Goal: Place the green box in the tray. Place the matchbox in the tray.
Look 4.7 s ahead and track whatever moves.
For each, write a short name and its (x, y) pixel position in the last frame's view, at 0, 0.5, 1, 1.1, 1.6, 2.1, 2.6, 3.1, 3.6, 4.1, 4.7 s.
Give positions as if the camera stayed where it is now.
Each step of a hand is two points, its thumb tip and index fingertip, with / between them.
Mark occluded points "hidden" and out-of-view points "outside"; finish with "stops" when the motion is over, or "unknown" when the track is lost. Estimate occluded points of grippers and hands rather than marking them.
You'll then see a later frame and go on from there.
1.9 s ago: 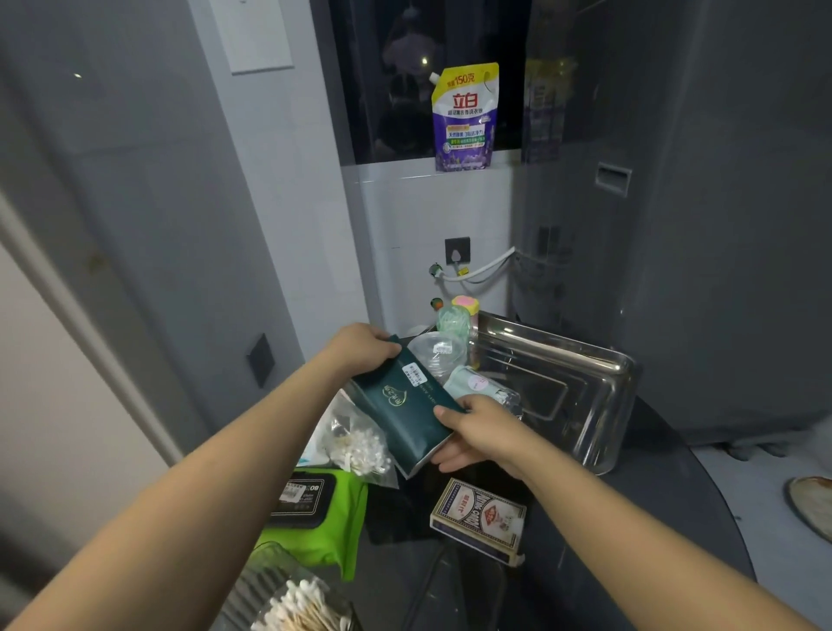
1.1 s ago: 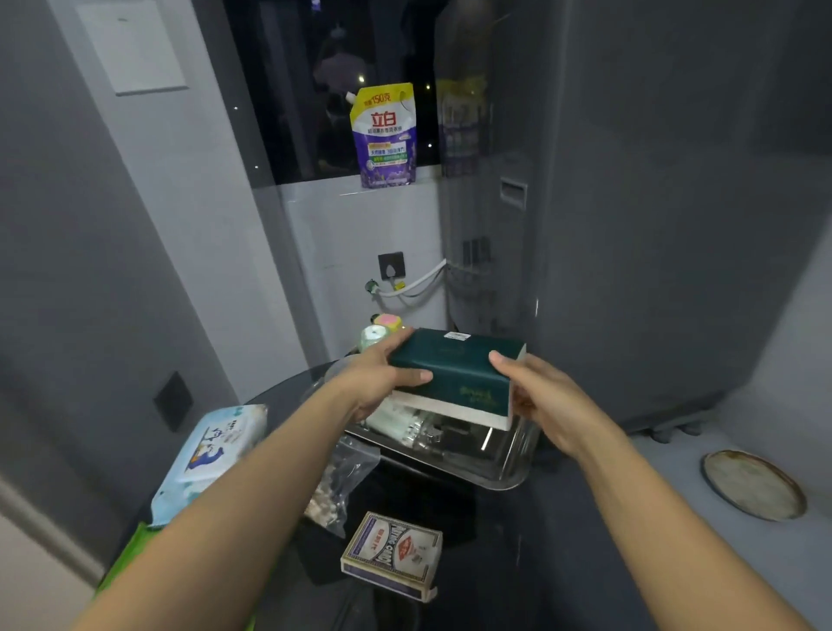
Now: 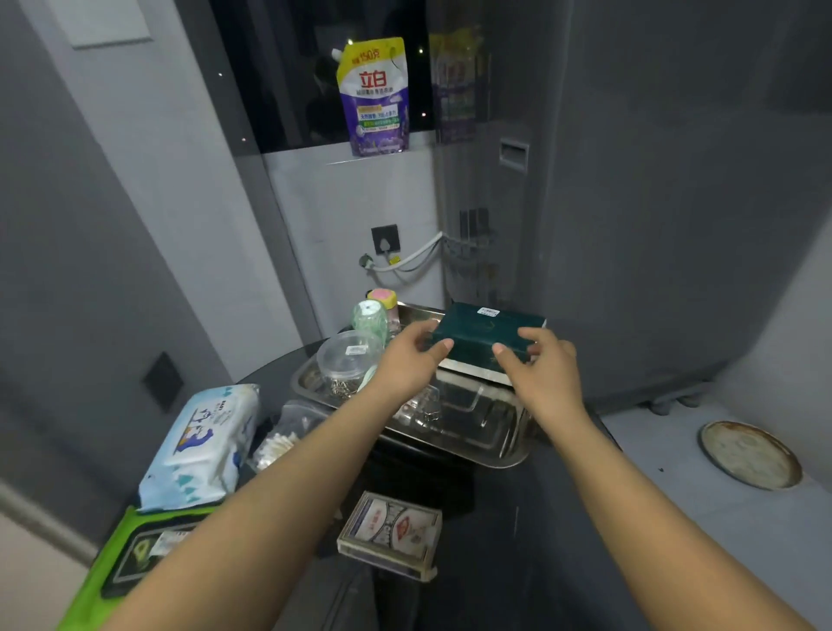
printed matchbox: (391, 535) (391, 535) (397, 516) (395, 483) (380, 363) (407, 319) (399, 316) (388, 317) (387, 316) (380, 327) (380, 327)
plastic bag of cotton swabs: (285, 437) (285, 437) (285, 437) (285, 437) (285, 437) (285, 437) (285, 437) (285, 437) (285, 437) (285, 437) (283, 460)
left hand: (451, 340)/(442, 324) (368, 503)/(368, 478) (360, 495)/(365, 478) (356, 465)/(361, 449) (346, 363)/(352, 347) (360, 322)/(367, 311) (360, 322)/(358, 313) (359, 321)/(357, 311) (354, 324)/(352, 311) (335, 415)/(342, 399) (318, 470)/(312, 443)
right hand: (497, 342)/(518, 325) (410, 511)/(421, 483) (392, 567)/(400, 508) (395, 531)/(398, 472) (396, 363)/(390, 337) (417, 311)/(416, 295) (399, 328)/(408, 316) (372, 326)/(378, 324) (378, 326)/(383, 330) (365, 402)/(364, 405) (338, 444)/(370, 427)

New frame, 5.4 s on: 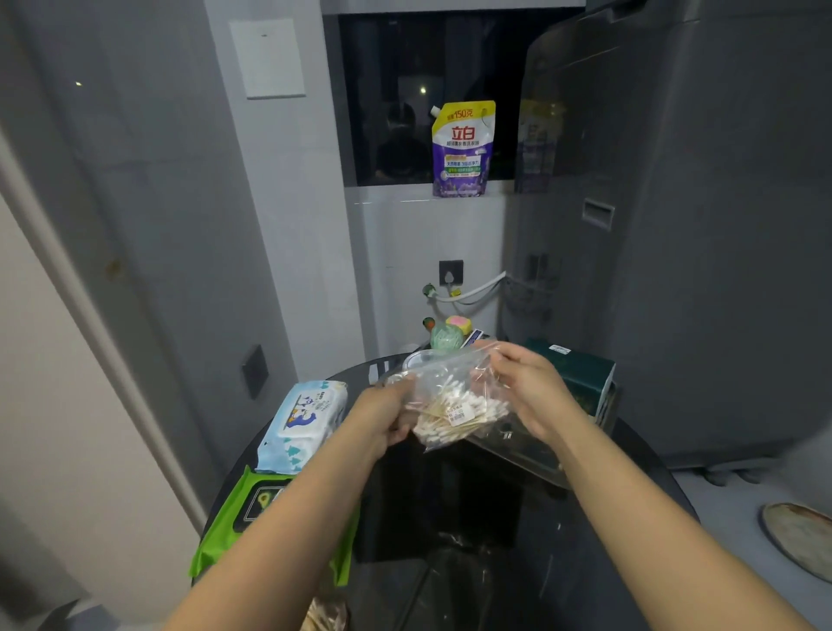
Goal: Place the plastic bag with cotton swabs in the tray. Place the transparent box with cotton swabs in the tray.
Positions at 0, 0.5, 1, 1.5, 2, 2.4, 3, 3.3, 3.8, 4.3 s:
plastic bag of cotton swabs: (451, 398) (476, 338) (486, 359) (476, 365) (484, 359) stops
transparent box of cotton swabs: (326, 615) (326, 615) (326, 615) (326, 615) (326, 615) (326, 615) (326, 615) (326, 615) (326, 615) (309, 626)
clear plastic lid: (445, 583) (445, 583) (445, 583) (445, 583) (445, 583) (457, 572) (399, 485) (315, 513) (308, 532) (317, 538)
left hand: (414, 378)/(413, 383) (463, 327)/(459, 333) (486, 347)/(467, 340) (459, 381)/(463, 373) (484, 548)/(476, 524) outside/(459, 544) (408, 590)/(375, 466) outside/(277, 496) outside/(254, 543) outside/(250, 577)
right hand: (489, 358)/(470, 351) (488, 288)/(487, 299) (485, 299)/(485, 323) (482, 335)/(471, 348) (471, 477)/(469, 482) (481, 543)/(470, 566) (417, 525)/(413, 521) (327, 589)/(332, 560) (304, 622)/(328, 589) (326, 602)/(327, 592)

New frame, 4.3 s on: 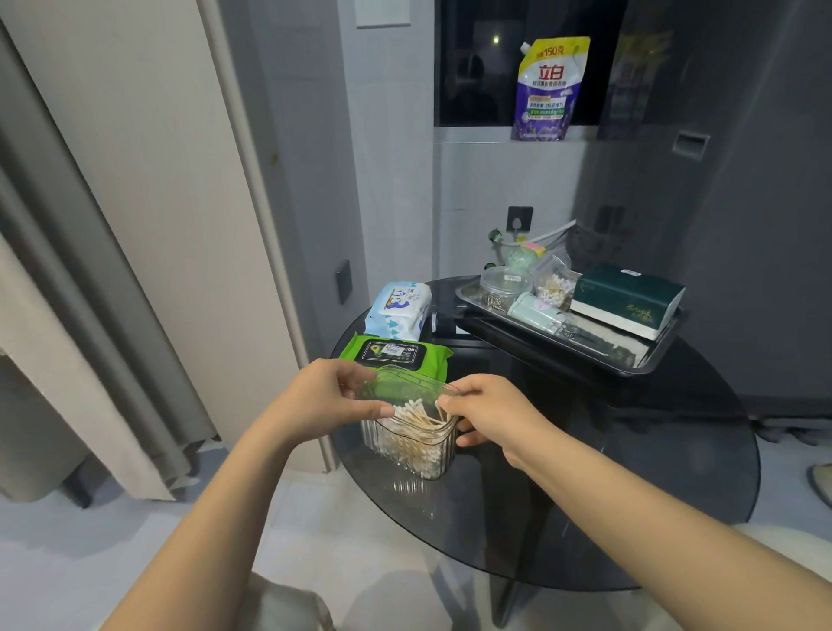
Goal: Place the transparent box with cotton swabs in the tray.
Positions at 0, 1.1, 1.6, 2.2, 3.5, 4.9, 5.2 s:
transparent box of cotton swabs: (410, 433) (453, 429) (481, 415) (608, 304) (594, 306) (566, 297) (564, 295)
clear plastic lid: (407, 393) (453, 400) (478, 387) (617, 277) (599, 287) (568, 281) (566, 283)
left hand: (396, 411)/(379, 378) (431, 394)/(440, 360) (467, 390)/(456, 381) (574, 260)/(585, 271) (571, 303)/(571, 292) (565, 312)/(561, 291) (551, 307)/(545, 286)
right hand: (436, 398)/(435, 395) (478, 386)/(459, 379) (512, 367)/(491, 379) (641, 277)/(626, 297) (620, 274)/(633, 297) (585, 302)/(583, 303) (585, 303)/(578, 299)

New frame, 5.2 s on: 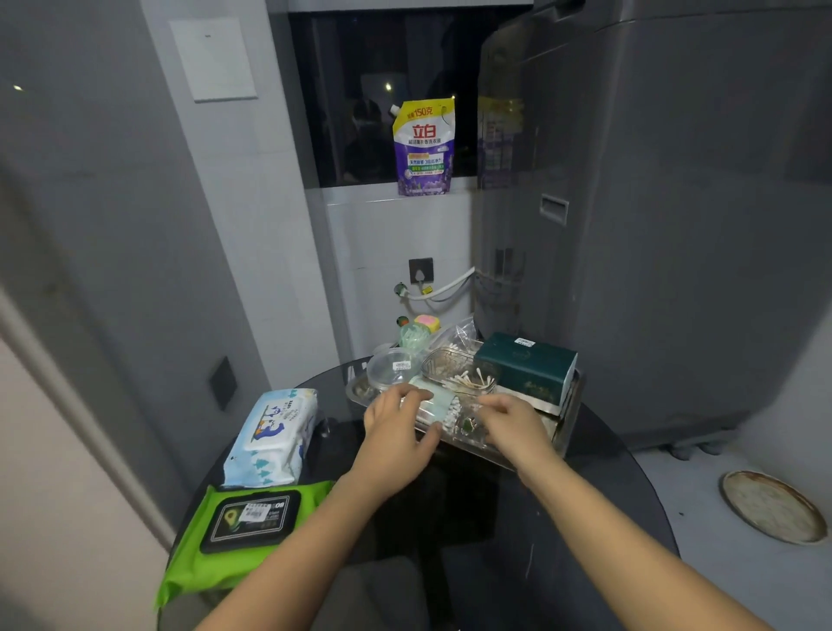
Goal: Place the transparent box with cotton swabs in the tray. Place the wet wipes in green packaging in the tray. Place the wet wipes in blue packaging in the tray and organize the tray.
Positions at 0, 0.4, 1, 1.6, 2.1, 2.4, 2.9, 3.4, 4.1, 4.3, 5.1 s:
green wet wipes pack: (247, 532) (256, 532) (290, 520) (503, 433) (511, 413) (511, 416) (515, 424) (528, 425) stops
blue wet wipes pack: (272, 436) (272, 436) (272, 436) (272, 436) (272, 436) (272, 436) (272, 436) (272, 436) (279, 433) (288, 441) (515, 410)
left hand: (440, 419)/(433, 390) (308, 490)/(299, 466) (278, 520)/(246, 495) (512, 453)/(483, 426) (549, 434)/(520, 420) (546, 432)/(515, 425) (509, 431)/(495, 423) (333, 443)/(344, 446) (277, 427)/(261, 430) (290, 433)/(282, 437) (511, 410)/(506, 389)
right hand: (477, 406)/(472, 397) (363, 483)/(360, 480) (302, 512)/(327, 496) (548, 419)/(530, 401) (549, 409)/(543, 391) (530, 407)/(539, 386) (513, 419)/(518, 389) (368, 447)/(368, 426) (291, 444)/(290, 438) (301, 452)/(297, 450) (533, 431)/(524, 418)

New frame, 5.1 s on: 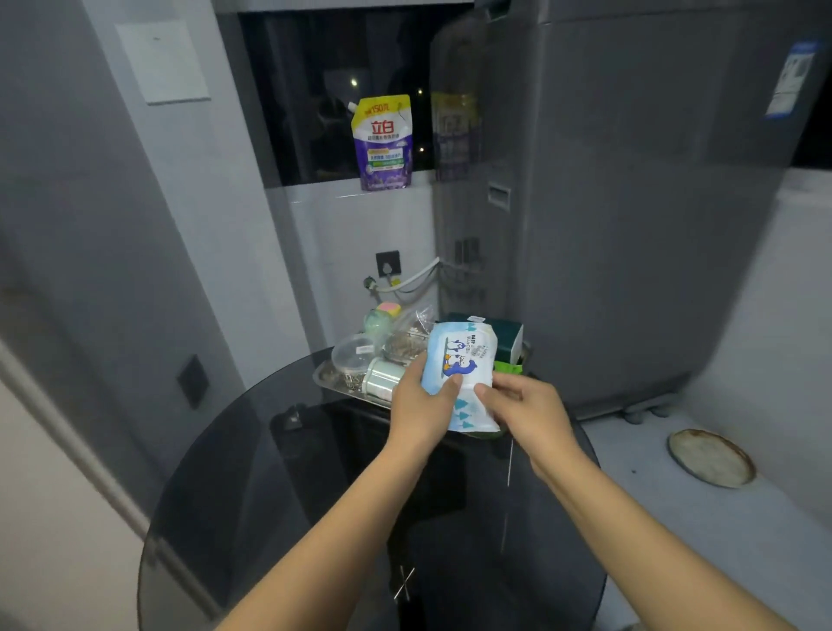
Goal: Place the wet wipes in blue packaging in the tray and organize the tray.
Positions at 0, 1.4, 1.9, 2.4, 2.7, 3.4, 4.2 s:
dark green tissue box: (501, 338) (501, 338) (483, 373) (417, 405) (376, 410) (341, 403) (314, 421)
plastic bag of cotton swabs: (413, 325) (413, 325) (423, 333) (368, 351) (335, 355) (320, 347) (296, 362)
transparent box of cotton swabs: (408, 347) (408, 347) (389, 355) (321, 374) (279, 380) (259, 366) (231, 382)
clear plastic lid: (408, 340) (408, 340) (388, 349) (320, 367) (278, 373) (259, 360) (231, 375)
green wet wipes pack: (507, 371) (507, 371) (430, 442) (338, 476) (282, 483) (242, 468) (201, 495)
blue wet wipes pack: (462, 372) (472, 366) (412, 400) (322, 431) (270, 434) (234, 420) (196, 443)
steel tray: (419, 375) (426, 374) (419, 395) (357, 419) (313, 421) (280, 409) (251, 431)
mint cylindrical swab holder: (383, 379) (383, 379) (351, 375) (280, 392) (238, 395) (221, 380) (190, 397)
left hand: (456, 371)/(451, 353) (431, 418)/(445, 403) (356, 445)/(369, 430) (239, 437)/(278, 431) (204, 454)/(233, 439) (169, 441)/(193, 427) (133, 471)/(157, 454)
right hand: (475, 387)/(467, 377) (506, 398)/(493, 407) (512, 404)/(519, 403) (446, 417)/(441, 432) (398, 427)/(387, 447) (359, 428)/(346, 437) (338, 450)/(328, 467)

